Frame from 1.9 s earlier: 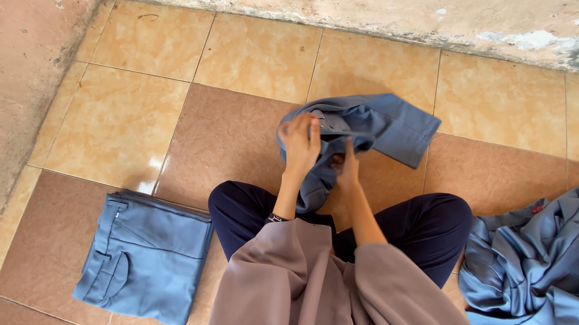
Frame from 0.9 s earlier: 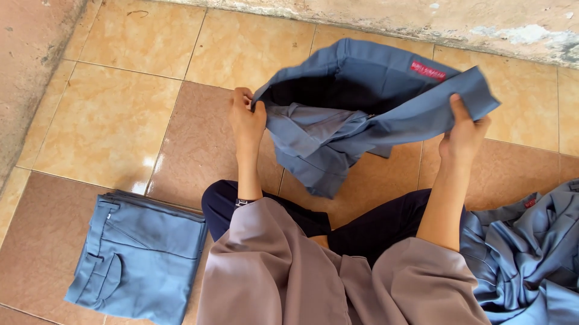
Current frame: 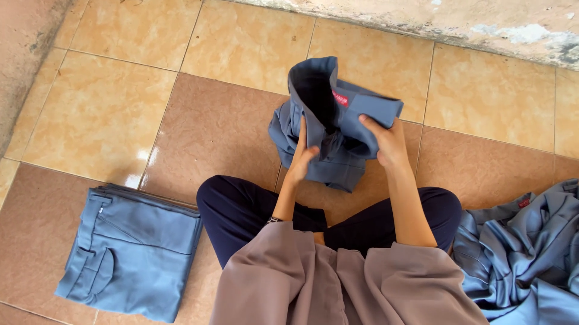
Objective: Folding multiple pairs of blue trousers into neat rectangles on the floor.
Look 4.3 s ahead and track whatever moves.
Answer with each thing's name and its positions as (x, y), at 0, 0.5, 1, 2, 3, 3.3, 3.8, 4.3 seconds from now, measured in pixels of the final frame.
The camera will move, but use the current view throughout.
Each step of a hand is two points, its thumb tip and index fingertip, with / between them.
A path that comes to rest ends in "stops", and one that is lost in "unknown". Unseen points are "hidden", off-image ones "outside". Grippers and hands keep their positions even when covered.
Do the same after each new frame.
blue trousers: (333, 125) (334, 128) (335, 132) (336, 121) (373, 82) (348, 90) (436, 47) (380, 118)
left hand: (321, 144)/(303, 114) (318, 147)/(298, 112) (311, 132)/(308, 124) (337, 90)/(321, 112) (408, 95)/(387, 112) (325, 60)/(316, 88) (270, 24)/(266, 2) (232, 111)/(219, 116)
right hand: (353, 114)/(370, 106) (341, 144)/(340, 143) (361, 120)/(375, 111) (350, 140)/(364, 129) (354, 116)/(383, 103) (375, 138)/(381, 129) outside (389, 154)/(389, 154)

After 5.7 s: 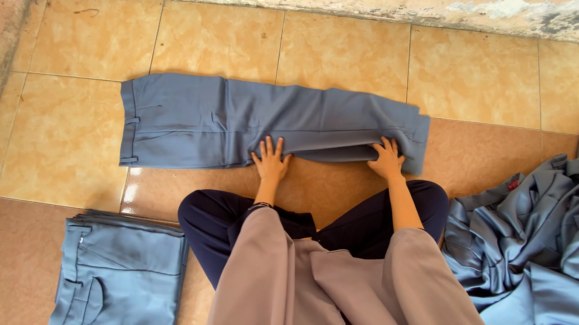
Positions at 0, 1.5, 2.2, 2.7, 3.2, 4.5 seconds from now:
blue trousers: (276, 122) (267, 132) (278, 132) (263, 133) (254, 132) (279, 136)
left hand: (290, 156)/(281, 138) (290, 171)/(287, 169) (331, 178)/(335, 170) (346, 146)/(337, 147) (292, 144)/(285, 136) (290, 155)/(295, 138)
right hand: (369, 162)/(372, 147) (393, 157)/(405, 157) (409, 141)/(422, 130) (342, 159)/(350, 158) (354, 152)/(365, 150) (373, 153)/(385, 143)

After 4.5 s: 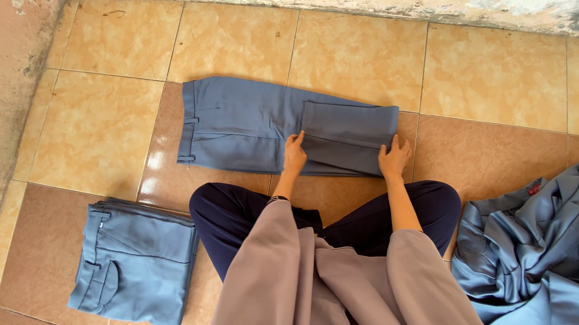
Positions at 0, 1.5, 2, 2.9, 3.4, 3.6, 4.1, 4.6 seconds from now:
blue trousers: (288, 128) (327, 131) (325, 133) (333, 133) (349, 136) (341, 136) (341, 138) (391, 73)
left hand: (299, 148)/(304, 130) (359, 155)/(354, 145) (350, 151)/(346, 136) (309, 145)/(301, 143) (310, 138)/(307, 134) (287, 142)/(281, 141) (292, 147)/(283, 143) (291, 142)/(288, 140)
right hand: (383, 147)/(395, 137) (388, 138)/(394, 126) (383, 134)/(376, 130) (381, 145)/(389, 142) (388, 143)/(404, 132) (378, 143)/(390, 130) (375, 147)/(387, 138) (401, 65)/(404, 34)

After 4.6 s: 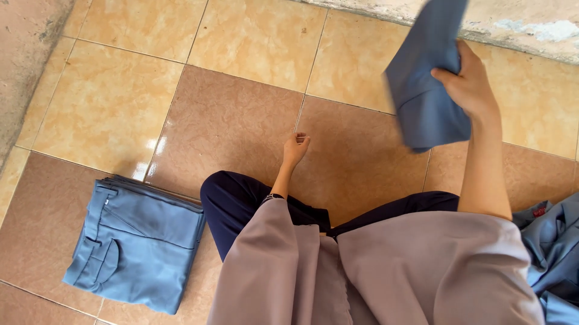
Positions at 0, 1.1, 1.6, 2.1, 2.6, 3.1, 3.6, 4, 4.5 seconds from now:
blue trousers: (427, 81) (346, 139) (345, 139) (348, 141) (349, 143) (299, 119) (140, 240) (170, 246) (155, 259)
left hand: (308, 139)/(305, 137) (336, 158)/(337, 140) (308, 146)/(294, 130) (316, 143)/(301, 140) (320, 140)/(311, 137) (265, 134)/(259, 129) (129, 279)/(122, 283) (173, 275)/(164, 290) (168, 260)/(149, 266)
right hand: (439, 75)/(446, 44) (336, 157)/(345, 138) (372, 151)/(387, 140) (376, 152)/(394, 151) (380, 146)/(385, 144) (327, 116)/(330, 109) (162, 214)/(171, 212) (200, 217)/(198, 203) (177, 263)/(166, 246)

